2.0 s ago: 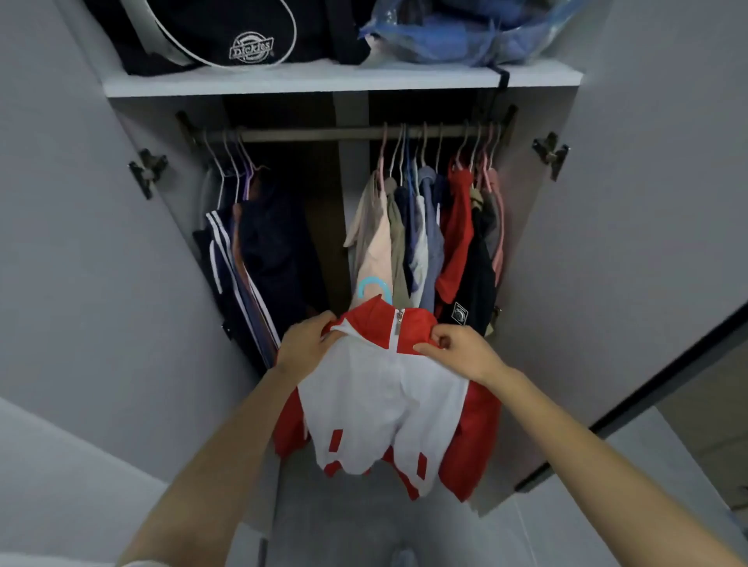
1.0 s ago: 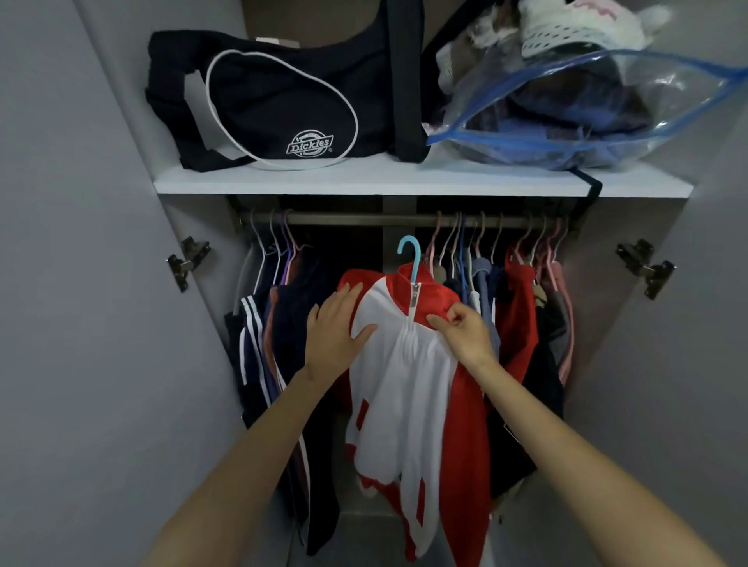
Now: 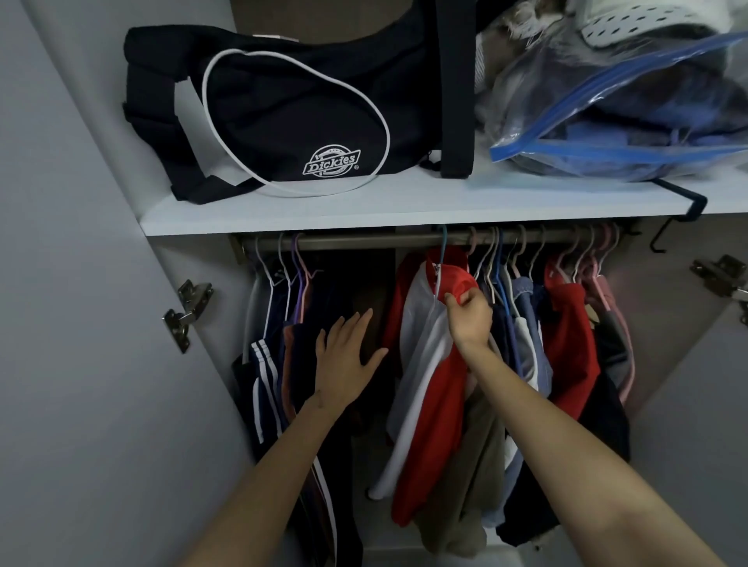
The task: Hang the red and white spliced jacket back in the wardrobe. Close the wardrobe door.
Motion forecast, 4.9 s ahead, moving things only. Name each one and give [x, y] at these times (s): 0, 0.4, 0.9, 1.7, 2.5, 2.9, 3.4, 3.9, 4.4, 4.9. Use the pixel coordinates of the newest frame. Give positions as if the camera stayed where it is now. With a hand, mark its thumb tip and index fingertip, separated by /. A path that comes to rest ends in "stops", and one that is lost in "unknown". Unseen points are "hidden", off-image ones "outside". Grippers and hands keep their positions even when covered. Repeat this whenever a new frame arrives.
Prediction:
red and white jacket on a blue hanger: [430, 376] [433, 379] [429, 384] [424, 423] stops
plain white wardrobe door: [88, 339] [88, 339] [88, 339] [88, 339] [88, 339] [88, 339] [88, 339] [137, 372] [151, 370] [248, 348]
left hand: [385, 347]/[367, 310] [385, 358]/[370, 327] [386, 358]/[380, 327] [410, 416]/[391, 369] outside outside outside unknown
right hand: [450, 295]/[460, 306] [459, 297]/[466, 304] [447, 302]/[466, 302] [461, 405]/[491, 353] outside outside outside outside outside outside

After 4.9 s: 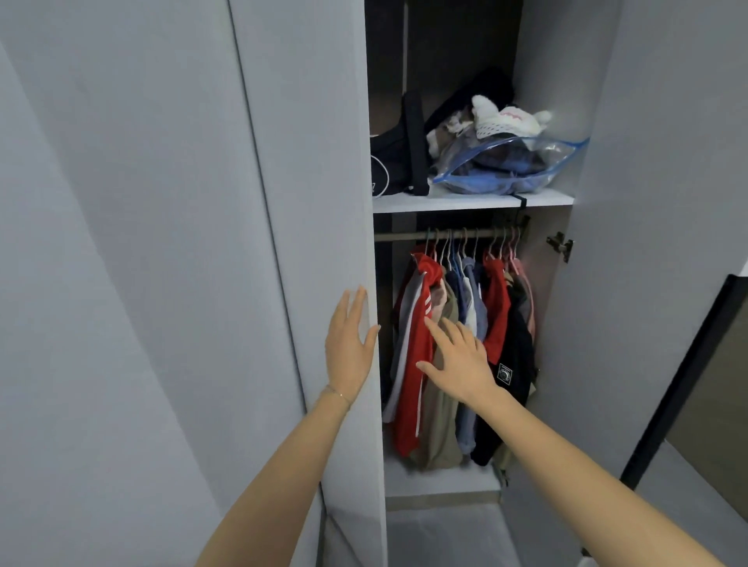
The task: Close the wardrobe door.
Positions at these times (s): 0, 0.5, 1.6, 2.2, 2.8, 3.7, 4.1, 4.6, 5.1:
plain white wardrobe door: [326, 269] [343, 259] [339, 229] [352, 250] stops
white wardrobe door with black handle: [643, 281] [643, 281] [643, 281] [643, 281] [643, 281] [700, 260] [638, 266] [539, 228] [508, 211]
left hand: [375, 323]/[358, 287] [424, 283]/[395, 255] [426, 254]/[401, 238] [454, 295]/[439, 271] [556, 328]/[530, 296] [615, 320]/[584, 283] [541, 319]/[515, 287] [436, 293]/[413, 270] [402, 272]/[386, 250]
right hand: [418, 358]/[430, 313] [474, 333]/[484, 295] [454, 292]/[465, 266] [484, 313]/[494, 283] [593, 351]/[600, 310] [698, 327]/[728, 302] [613, 324]/[617, 309] [477, 289]/[479, 289] [441, 267]/[446, 276]

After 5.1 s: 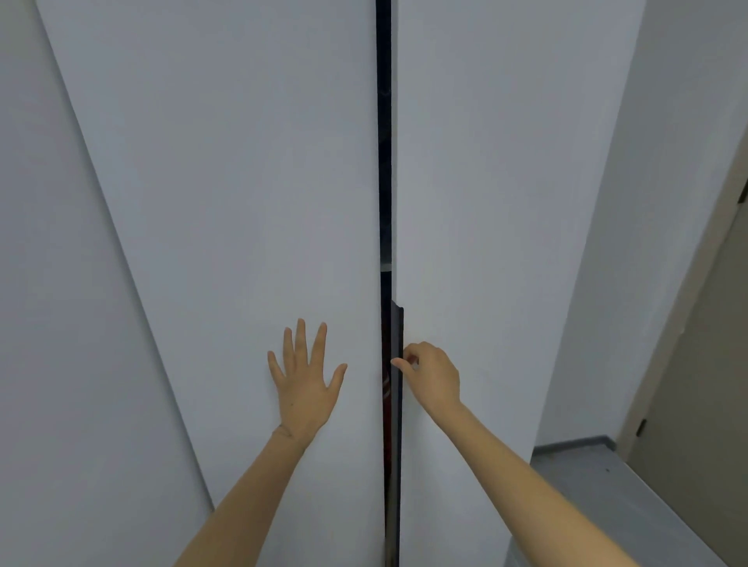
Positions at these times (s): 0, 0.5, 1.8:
left hand: [341, 363]/[319, 330] [339, 354]/[320, 321] [344, 391]/[322, 347]
right hand: [395, 355]/[404, 365] [384, 339]/[395, 349] [398, 374]/[415, 339]

